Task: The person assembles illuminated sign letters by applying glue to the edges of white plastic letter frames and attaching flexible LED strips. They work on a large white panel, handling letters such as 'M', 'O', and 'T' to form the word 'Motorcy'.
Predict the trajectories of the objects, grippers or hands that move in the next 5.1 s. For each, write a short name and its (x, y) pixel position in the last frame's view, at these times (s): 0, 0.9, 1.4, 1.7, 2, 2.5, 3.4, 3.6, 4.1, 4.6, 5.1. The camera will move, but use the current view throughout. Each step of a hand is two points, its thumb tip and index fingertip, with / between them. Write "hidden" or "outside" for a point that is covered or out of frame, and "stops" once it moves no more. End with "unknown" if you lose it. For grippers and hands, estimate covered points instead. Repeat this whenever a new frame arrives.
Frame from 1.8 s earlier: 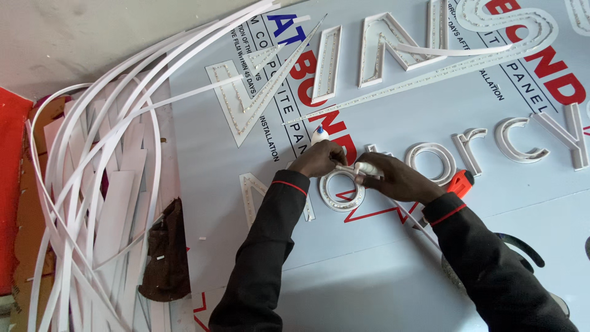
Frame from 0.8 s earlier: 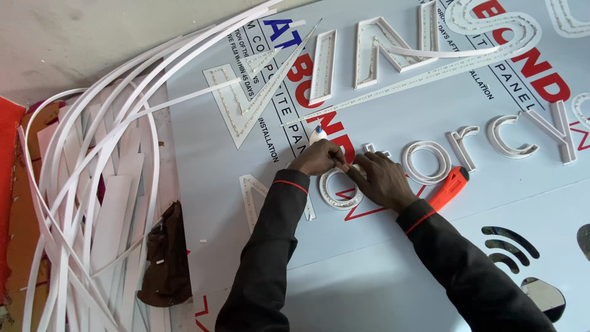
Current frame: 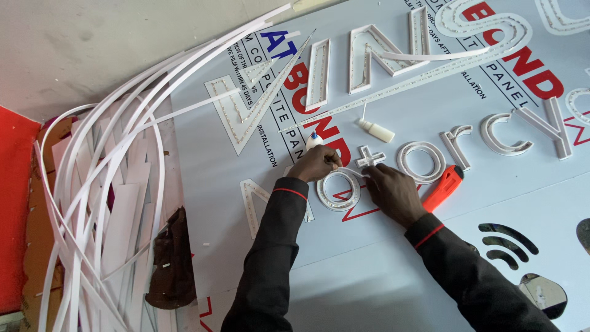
red utility knife: (442, 188) (444, 201) (483, 194) stops
long white plastic edging strip: (354, 172) (435, 236) (423, 234) (438, 254) (456, 282) (422, 306) (355, 281) (369, 235) (323, 289) (332, 262) (330, 245)
left hand: (338, 166)/(341, 166) (332, 168)/(337, 166) (335, 191)/(336, 166) (399, 232)/(390, 222) (458, 276)/(431, 257) (432, 322)/(409, 280) (285, 255)/(292, 246) (368, 243)/(367, 231) (357, 251)/(366, 227) (356, 220)/(360, 208) (343, 193)/(340, 191)
right hand: (369, 180)/(365, 175) (454, 207)/(439, 194) (450, 261)/(440, 244) (458, 276)/(443, 253) (485, 307)/(464, 298) (434, 282)/(412, 275) (372, 268)/(363, 260) (369, 263)/(367, 257) (370, 182)/(357, 174) (365, 186)/(358, 179) (363, 177)/(355, 175)

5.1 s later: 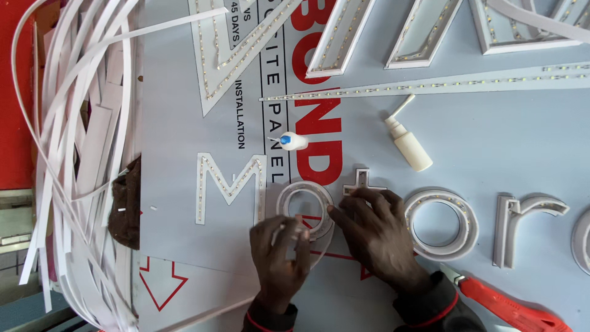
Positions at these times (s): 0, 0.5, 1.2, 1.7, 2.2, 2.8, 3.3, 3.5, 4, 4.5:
white glue bottle with blue nozzle: (294, 141) (294, 141) (294, 141) (294, 141) (294, 141) (362, 200) (314, 211) (316, 212) (310, 212) (335, 243)
long white plastic edging strip: (240, 304) (309, 252) (228, 273) (212, 284) (206, 302) (217, 296) (220, 299) (220, 300) (220, 298) (225, 295)
left hand: (301, 228)/(300, 223) (319, 206)/(309, 181) (342, 232)/(324, 189) (341, 231)/(323, 187) (337, 235)/(324, 187) (336, 237)/(324, 189) (339, 239)/(323, 189) (340, 241)/(323, 189) (337, 242)/(324, 200) (341, 231)/(326, 186)
right hand: (342, 213)/(331, 207) (341, 214)/(333, 203) (335, 214)/(340, 200) (350, 209)/(344, 196) (324, 181)/(332, 146) (338, 213)/(359, 172) (300, 223)/(295, 199) (302, 223)/(298, 199) (305, 219)/(285, 206) (335, 255)/(318, 252)

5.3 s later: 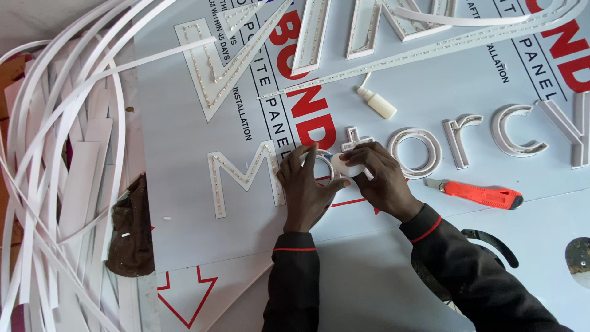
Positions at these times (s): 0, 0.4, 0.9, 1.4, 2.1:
white glue bottle with blue nozzle: (348, 164) (345, 163) (338, 163) (344, 163) (385, 144)
right hand: (350, 168)/(345, 166) (347, 166)/(342, 162) (342, 166)/(337, 161) (346, 167)/(341, 162) (386, 151)/(402, 140)

